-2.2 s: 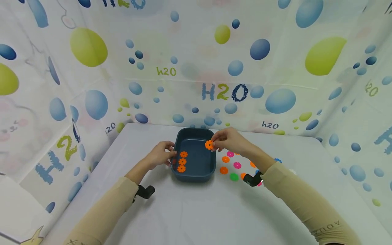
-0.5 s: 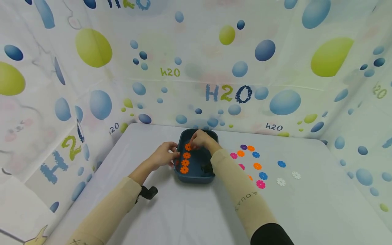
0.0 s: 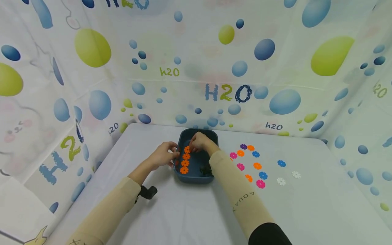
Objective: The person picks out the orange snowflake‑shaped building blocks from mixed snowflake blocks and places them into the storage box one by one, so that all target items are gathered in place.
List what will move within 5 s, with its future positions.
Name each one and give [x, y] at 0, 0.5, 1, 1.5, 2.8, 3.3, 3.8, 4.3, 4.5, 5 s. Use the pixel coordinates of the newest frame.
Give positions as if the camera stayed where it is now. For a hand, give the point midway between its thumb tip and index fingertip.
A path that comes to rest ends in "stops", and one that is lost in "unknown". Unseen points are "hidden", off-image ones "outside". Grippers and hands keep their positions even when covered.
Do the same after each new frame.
orange snowflake block: [257, 166] [257, 166] [257, 166] [257, 166] [257, 166] [258, 166] [257, 165] [252, 159] [247, 156] [231, 151]
right hand: [185, 148] [185, 147] [189, 145] [208, 152] [255, 165] [253, 166] [253, 162] [248, 157] [243, 155] [227, 149]

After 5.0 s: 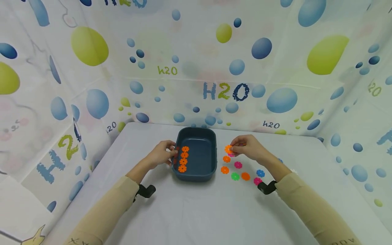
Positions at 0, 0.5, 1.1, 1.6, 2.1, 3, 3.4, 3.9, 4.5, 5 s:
orange snowflake block: [229, 149] [212, 145] [192, 136] [187, 137] [187, 141] stops
right hand: [225, 147] [209, 143] [188, 134] [184, 135] [184, 140] [183, 140] [183, 140] [192, 142] [210, 149] [231, 147]

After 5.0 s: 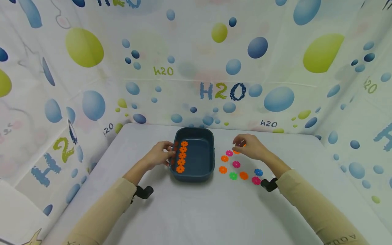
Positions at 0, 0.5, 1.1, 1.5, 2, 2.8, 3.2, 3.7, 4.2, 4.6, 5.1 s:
orange snowflake block: [246, 145] [246, 145] [246, 145] [247, 145] [247, 144] [238, 139] [225, 140] [204, 139] [192, 134] [192, 137] [191, 142]
right hand: [228, 147] [242, 144] [243, 145] [243, 145] [245, 143] [235, 138] [222, 138] [202, 138] [189, 134] [190, 137] [192, 136]

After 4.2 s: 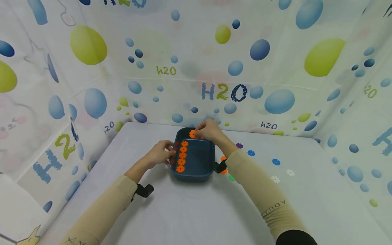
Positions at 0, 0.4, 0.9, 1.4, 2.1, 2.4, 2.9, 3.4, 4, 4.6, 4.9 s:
orange snowflake block: [193, 134] [193, 137] [192, 142] stops
right hand: [190, 133] [191, 137] [193, 136] [194, 136] [188, 136] [190, 135] [209, 142] [229, 146] [233, 151] stops

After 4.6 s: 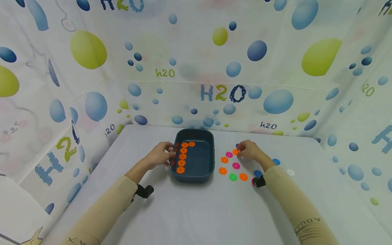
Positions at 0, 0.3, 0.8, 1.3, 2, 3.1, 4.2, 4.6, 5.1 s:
orange snowflake block: [236, 152] [237, 152] [237, 152] [233, 146] [202, 143] [191, 148] stops
right hand: [232, 152] [234, 151] [235, 150] [230, 145] [200, 143] [189, 147] [189, 148] [187, 140] [192, 138]

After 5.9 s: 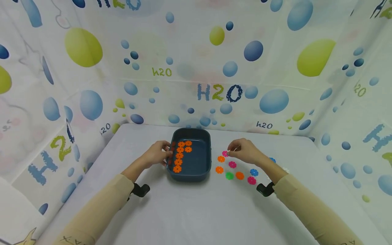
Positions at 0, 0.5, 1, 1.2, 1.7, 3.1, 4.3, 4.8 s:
orange snowflake block: [239, 176] [239, 176] [239, 176] [240, 176] [242, 176] [217, 158] [186, 152] [187, 154]
right hand: [222, 153] [237, 167] [236, 175] [235, 175] [237, 175] [213, 158] [183, 150] [184, 154]

